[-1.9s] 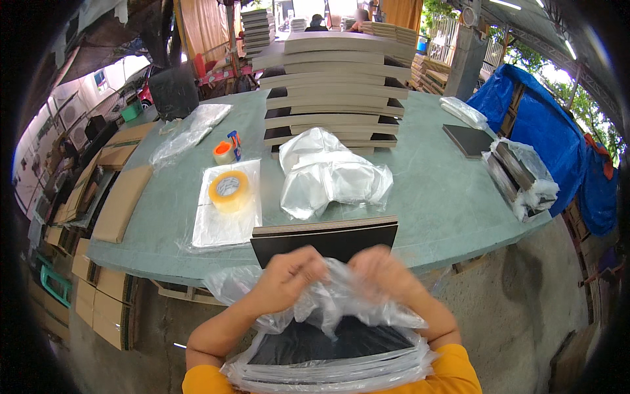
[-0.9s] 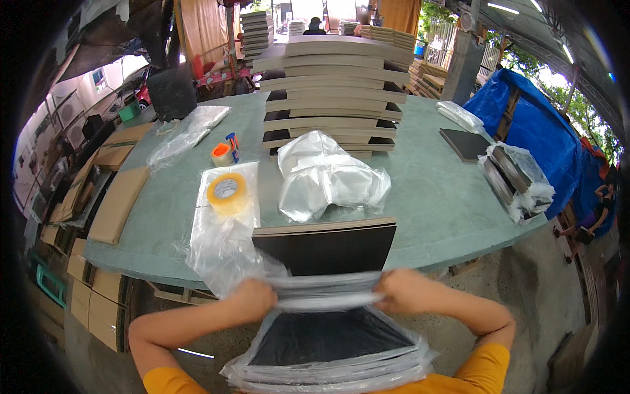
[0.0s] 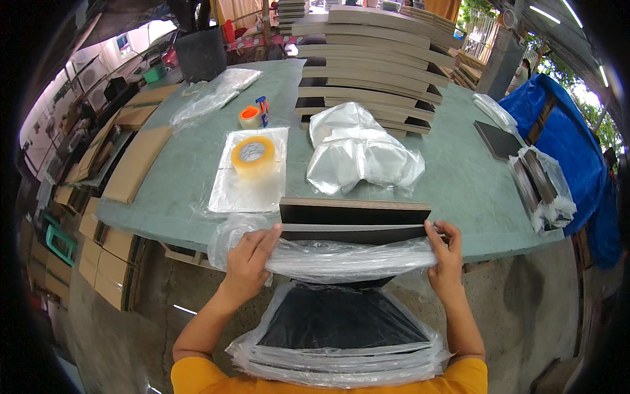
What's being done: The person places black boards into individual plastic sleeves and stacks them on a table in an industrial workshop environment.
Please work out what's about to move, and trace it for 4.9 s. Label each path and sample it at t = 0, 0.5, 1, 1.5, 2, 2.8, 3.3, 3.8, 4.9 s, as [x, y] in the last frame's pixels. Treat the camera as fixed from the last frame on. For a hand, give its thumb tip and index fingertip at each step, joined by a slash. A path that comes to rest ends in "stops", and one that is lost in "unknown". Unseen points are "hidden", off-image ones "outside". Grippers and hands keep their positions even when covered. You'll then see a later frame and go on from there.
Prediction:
black and white board: [352, 246] [348, 302] [340, 266] [351, 307] [339, 323] [369, 316] stops
black and white board: [354, 217] [354, 217] [354, 217] [354, 261] [375, 248] stops
clear plastic sleeve: [349, 260] [351, 291] [340, 268] [352, 307] [340, 321] [370, 317] stops
clear plastic sleeve: [234, 239] [255, 273] [248, 282] [235, 266] [262, 259] [362, 234] [362, 241] [340, 250] [348, 265]
left hand: [263, 256]/[280, 226] [256, 281]/[271, 266] [283, 280]/[286, 269] [284, 296]/[304, 280] [326, 291]/[327, 286] [325, 243]/[323, 204] [327, 256]/[318, 239] [286, 220]/[276, 230] [334, 229]/[347, 231]
right hand: [438, 255]/[428, 225] [435, 290]/[423, 282] [399, 280]/[398, 278] [426, 274]/[417, 266] [349, 302]/[352, 296] [428, 227]/[412, 212] [396, 254]/[391, 253] [365, 255]/[360, 257] [379, 271]/[370, 258]

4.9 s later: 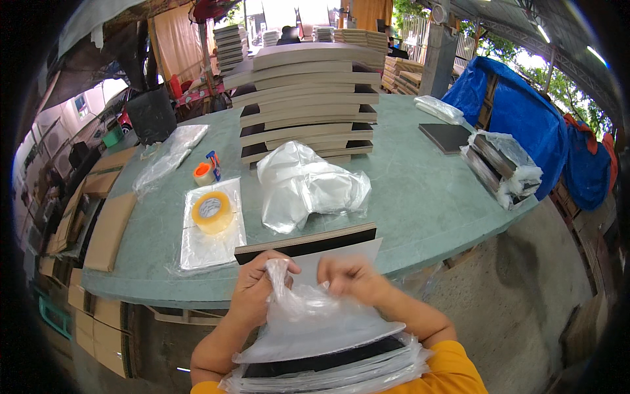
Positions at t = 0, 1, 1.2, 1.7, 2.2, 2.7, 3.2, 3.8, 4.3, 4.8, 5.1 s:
black and white board: [320, 338] [320, 338] [320, 338] [320, 338] [320, 338] [320, 338] hidden hidden hidden [310, 276] [307, 280]
black and white board: [313, 276] [313, 276] [313, 276] [313, 276] [313, 276] [313, 276] [313, 276] hidden hidden hidden [308, 256]
clear plastic sleeve: [320, 338] [320, 338] [320, 338] [320, 338] [320, 338] [320, 338] hidden hidden hidden [301, 271] [279, 272]
clear plastic sleeve: [300, 295] [297, 291] [344, 315] [304, 306] [354, 267] [304, 290] [286, 267] [315, 348] [315, 329] [322, 291] [304, 294]
left hand: [278, 267]/[292, 266] [278, 280]/[288, 269] [293, 306]/[304, 299] [258, 296]/[271, 288] [296, 353]/[303, 342] [205, 314]/[199, 310] [196, 278]/[201, 254] [240, 360]/[264, 354] [236, 336]/[257, 321] [235, 312]/[255, 283] [226, 304]/[243, 278]
right hand: [329, 295]/[321, 285] [331, 315]/[328, 318] [378, 293]/[361, 297] [351, 336]/[356, 326] [378, 242]/[364, 221] [429, 235]/[427, 215] [389, 239]/[383, 215] [423, 317]/[398, 313] [428, 294]/[402, 292] [412, 265]/[398, 254] [390, 279]/[370, 246]

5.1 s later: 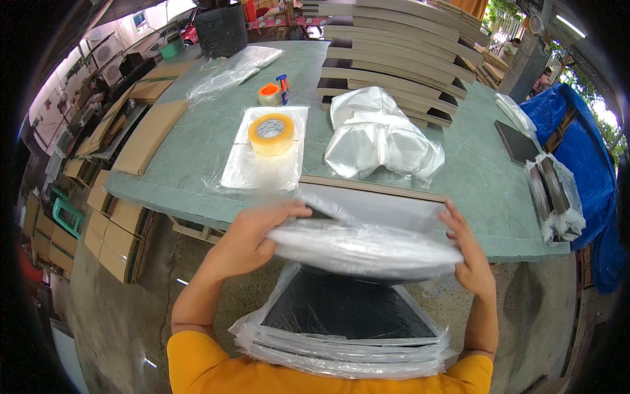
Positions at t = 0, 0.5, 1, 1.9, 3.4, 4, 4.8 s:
black and white board: [366, 234] [351, 288] [351, 288] hidden hidden hidden hidden
black and white board: [379, 210] [372, 230] [364, 249] [347, 294] [359, 288] [342, 303] [364, 295]
clear plastic sleeve: [340, 217] [351, 288] [351, 288] hidden hidden hidden hidden
clear plastic sleeve: [364, 250] [357, 260] [376, 229] [348, 294] [361, 286] [342, 303] [363, 296]
left hand: [272, 237]/[303, 212] [279, 228]/[297, 210] [283, 222]/[298, 208] [300, 264]/[302, 266] [297, 315]/[325, 318] [308, 268]/[309, 270] [324, 199]/[329, 193]
right hand: [448, 264]/[441, 222] [453, 289]/[426, 269] [456, 246]/[454, 233] [392, 277]/[391, 278] [401, 327]/[360, 318] [384, 287]/[378, 289] [411, 323]/[367, 317]

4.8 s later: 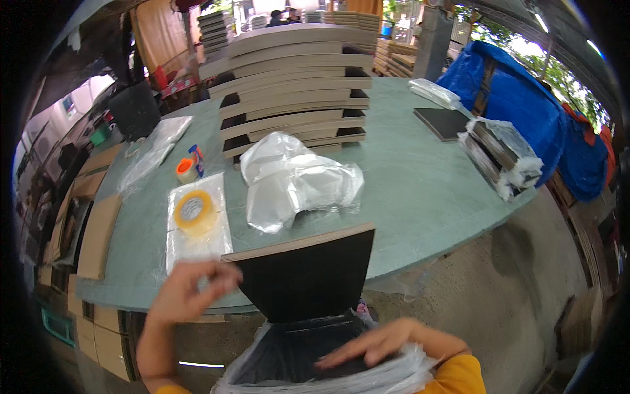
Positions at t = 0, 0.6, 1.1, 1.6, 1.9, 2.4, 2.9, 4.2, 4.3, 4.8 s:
clear plastic sleeve: hidden hidden hidden [279, 160] [271, 137] [280, 312] [280, 288] [261, 298] [271, 288] [252, 312]
left hand: [231, 286]/[236, 277] [306, 192]/[307, 176] [300, 153]/[292, 142] [293, 168]/[294, 162] [225, 136]/[239, 131] [303, 329]/[300, 318] [231, 260]/[248, 267] [220, 258]/[225, 257] [292, 291]/[287, 285] [328, 333]/[324, 318]

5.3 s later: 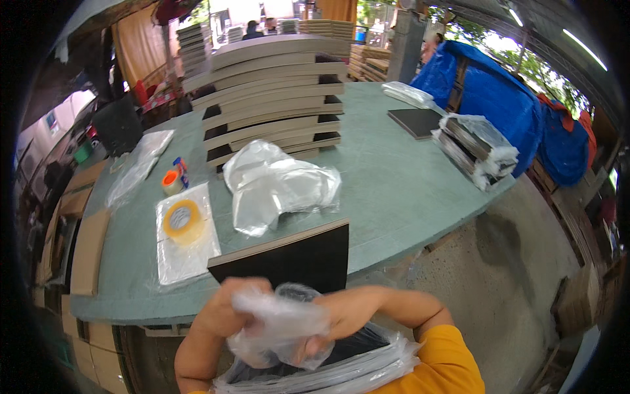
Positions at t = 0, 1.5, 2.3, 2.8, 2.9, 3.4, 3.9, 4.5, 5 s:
black and white board: [287, 268] [297, 319] [292, 328] [313, 345] stops
clear plastic sleeve: [281, 323] [287, 313] [289, 328] [313, 345] stops
clear plastic sleeve: [258, 347] [218, 347] [249, 332] [293, 294] [287, 290] [309, 309] [310, 308] [288, 291] [275, 342]
left hand: [260, 308]/[267, 306] [219, 326]/[222, 308] [296, 364]/[309, 359] [297, 272]/[300, 246] [265, 268]/[264, 244] [294, 292]/[282, 271] [312, 306]/[295, 309] [286, 293]/[282, 293] [244, 336]/[250, 335]
right hand: [301, 340]/[284, 334] [380, 286]/[370, 281] [338, 355]/[314, 352] [305, 289]/[300, 285] [318, 291]/[311, 284] [339, 305]/[331, 296] [312, 286]/[315, 294] [292, 290]/[284, 261] [341, 339]/[334, 335]

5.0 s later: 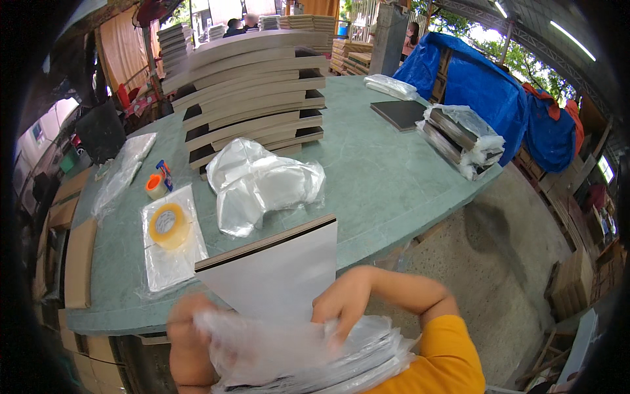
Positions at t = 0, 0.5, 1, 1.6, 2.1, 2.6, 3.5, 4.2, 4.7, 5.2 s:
black and white board: [276, 276] [276, 276] [275, 270] [290, 314] [308, 335] [311, 341] [303, 339] [302, 345] stops
clear plastic sleeve: [266, 345] [306, 285] [262, 276] [290, 314] [308, 335] [311, 341] [303, 339] [302, 345] stops
clear plastic sleeve: hidden hidden hidden hidden hidden hidden [243, 179] [273, 303] [279, 270] [283, 286]
left hand: [234, 341]/[239, 339] [252, 339]/[248, 331] [171, 286]/[161, 263] [227, 332]/[232, 326] [239, 371]/[252, 366] [288, 278]/[289, 268] [250, 161]/[248, 159] [273, 291]/[271, 310] [214, 262]/[225, 278] [244, 285]/[242, 287]
right hand: [333, 338]/[326, 333] [353, 272]/[354, 266] [351, 262]/[329, 234] [346, 290]/[342, 291] [370, 317]/[344, 326] [313, 326]/[311, 320] [313, 322]/[310, 319] [306, 293]/[302, 283] [328, 273]/[323, 270] [328, 251]/[329, 262]

